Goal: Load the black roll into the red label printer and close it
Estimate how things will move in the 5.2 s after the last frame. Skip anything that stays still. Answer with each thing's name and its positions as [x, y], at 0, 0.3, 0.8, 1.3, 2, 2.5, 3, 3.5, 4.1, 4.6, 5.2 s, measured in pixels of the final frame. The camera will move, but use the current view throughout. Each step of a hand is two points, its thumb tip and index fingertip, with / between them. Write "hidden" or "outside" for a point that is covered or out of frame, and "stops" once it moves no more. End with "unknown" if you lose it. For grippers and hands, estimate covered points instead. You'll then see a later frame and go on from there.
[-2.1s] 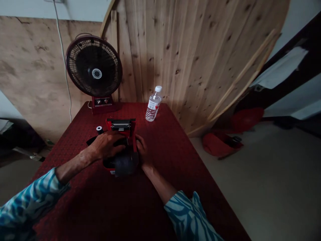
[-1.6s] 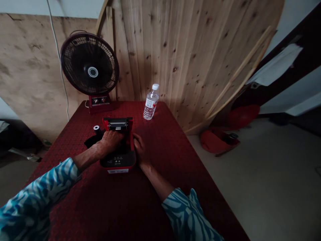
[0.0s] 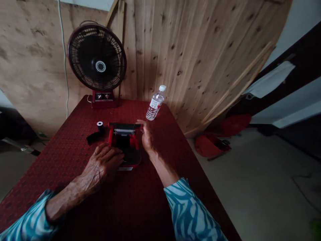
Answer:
black roll with white core: [123, 142] [123, 142] [123, 142] [123, 142] [123, 142] [123, 142] [123, 142] [107, 132] [88, 119] [89, 123] [90, 127]
left hand: [120, 159]/[124, 157] [117, 158]/[121, 154] [110, 156]/[114, 147] [108, 144]/[109, 138] [111, 148]/[109, 137] [110, 148]/[109, 136] [116, 144]/[120, 141] [121, 143]/[129, 141] [91, 119]/[91, 111] unknown
right hand: [144, 123]/[135, 123] [138, 138]/[135, 139] [139, 138]/[136, 133] stops

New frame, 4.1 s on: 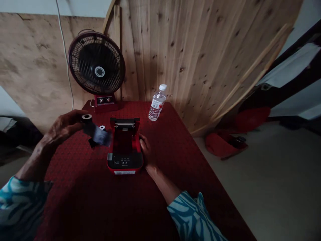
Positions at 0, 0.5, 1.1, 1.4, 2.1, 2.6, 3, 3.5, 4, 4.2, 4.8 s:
black roll with white core: [88, 125] [91, 129] [93, 132] stops
black roll with white core: [102, 129] [102, 129] [101, 131] [99, 137] hidden hidden [125, 146] stops

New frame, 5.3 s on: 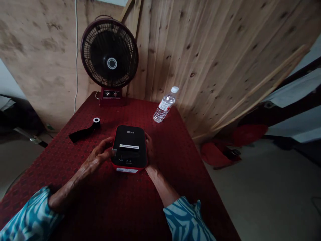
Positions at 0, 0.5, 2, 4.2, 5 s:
left hand: [115, 149]/[116, 138] [115, 150]/[115, 133] [128, 137]/[133, 139] [93, 128]/[95, 123] unknown

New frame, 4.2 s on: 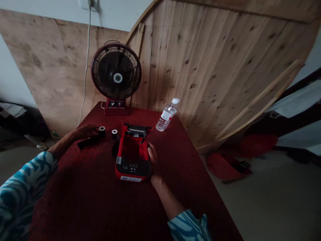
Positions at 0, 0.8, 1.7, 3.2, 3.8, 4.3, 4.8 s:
black roll with white core: [102, 132] hidden [133, 152] stops

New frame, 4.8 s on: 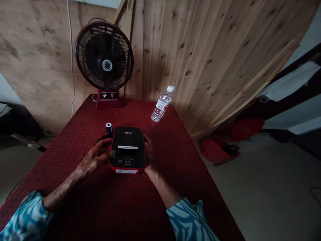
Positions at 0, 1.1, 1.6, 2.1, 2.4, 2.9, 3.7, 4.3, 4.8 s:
black roll with white core: [127, 144] [127, 144] [127, 144] [127, 144] [127, 144] [118, 139] [97, 126] [95, 135] [96, 135]

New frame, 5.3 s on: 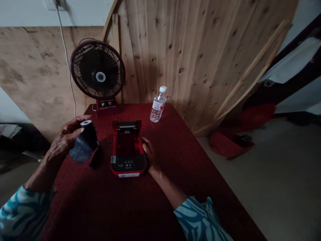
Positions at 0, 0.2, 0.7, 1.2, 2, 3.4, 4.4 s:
black roll with white core: [114, 144] [117, 148] hidden hidden [127, 147] [127, 147] hidden
right hand: [143, 144]/[140, 138] [142, 143]/[140, 138] [142, 144]/[140, 138] [143, 144]/[140, 138] [142, 144]/[140, 138] [145, 129]/[141, 125] [144, 144]/[140, 140]

